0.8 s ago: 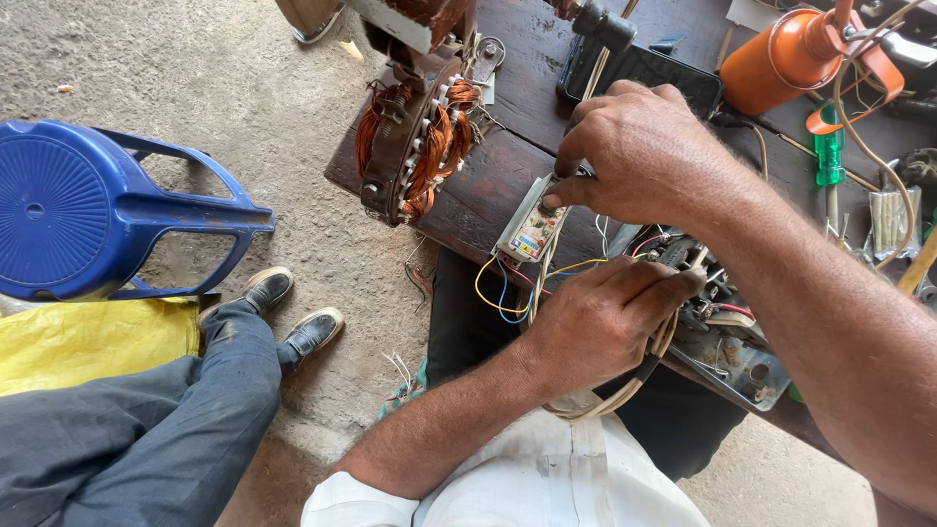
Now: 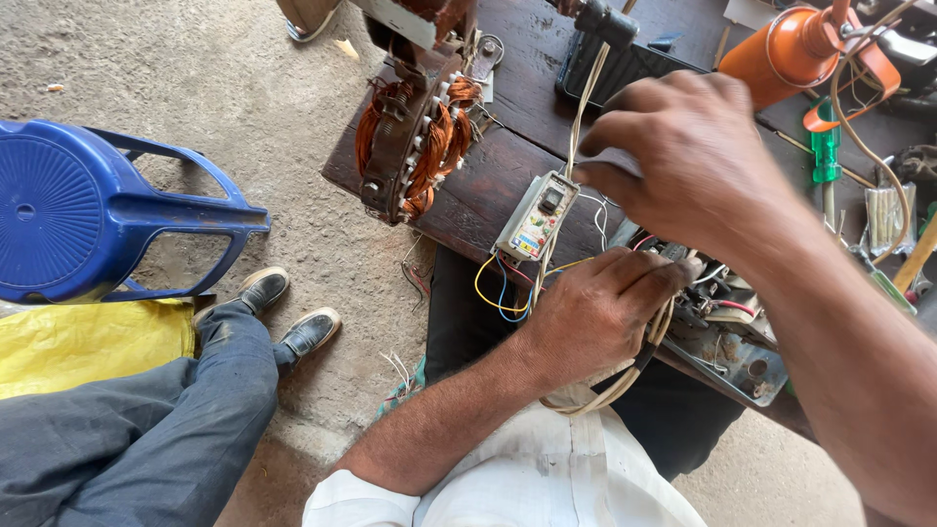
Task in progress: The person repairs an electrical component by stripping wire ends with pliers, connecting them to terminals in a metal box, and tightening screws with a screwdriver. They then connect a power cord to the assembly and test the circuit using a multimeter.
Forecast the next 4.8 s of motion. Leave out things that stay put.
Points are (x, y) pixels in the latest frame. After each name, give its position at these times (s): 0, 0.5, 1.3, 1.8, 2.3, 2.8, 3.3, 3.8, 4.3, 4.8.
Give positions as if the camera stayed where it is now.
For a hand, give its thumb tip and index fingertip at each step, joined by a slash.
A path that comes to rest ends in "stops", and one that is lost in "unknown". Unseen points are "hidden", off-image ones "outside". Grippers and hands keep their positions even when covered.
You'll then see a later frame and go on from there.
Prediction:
cream twisted power cord: (591, 407) (575, 420) (574, 419) (574, 419) (574, 421) (574, 420) (571, 420) (581, 420) (568, 421) (579, 426)
left hand: (653, 300)/(689, 267) (657, 302)/(686, 272) (649, 296)/(677, 271) (649, 297)/(677, 272) (648, 298)/(675, 272) (648, 297)/(676, 272) (650, 297)/(676, 272) (656, 303)/(685, 280) (647, 300)/(672, 280) (649, 319)/(677, 289)
right hand: (586, 183)/(595, 156) (740, 296)/(712, 256) (720, 293)/(704, 256) (698, 322)/(688, 283) (710, 314)/(692, 277) (718, 300)/(704, 257) (710, 297)/(701, 256) (719, 329)/(714, 287) (747, 336)/(766, 330) (645, 360)/(644, 337)

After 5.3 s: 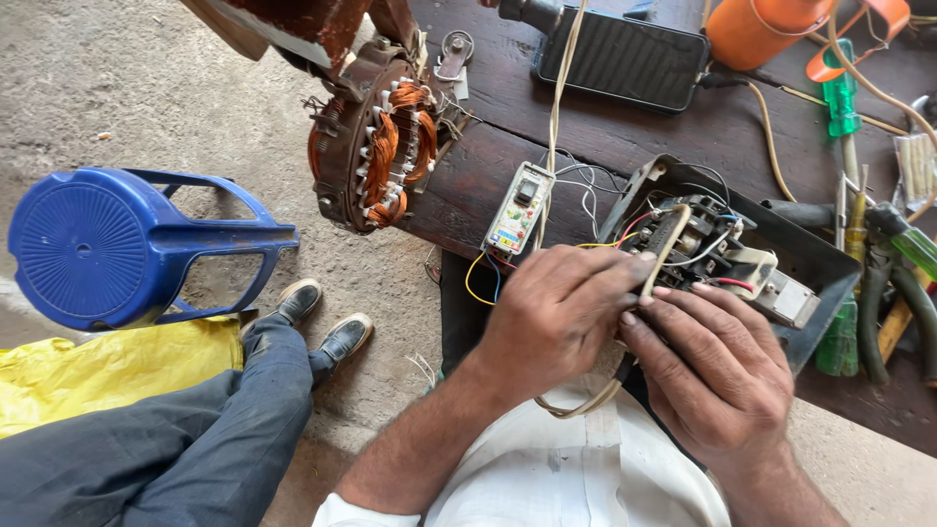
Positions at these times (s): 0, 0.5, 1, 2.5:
left hand: (620, 301)/(635, 262) (547, 245)/(501, 160) (536, 239)/(513, 199) (535, 233)/(516, 196)

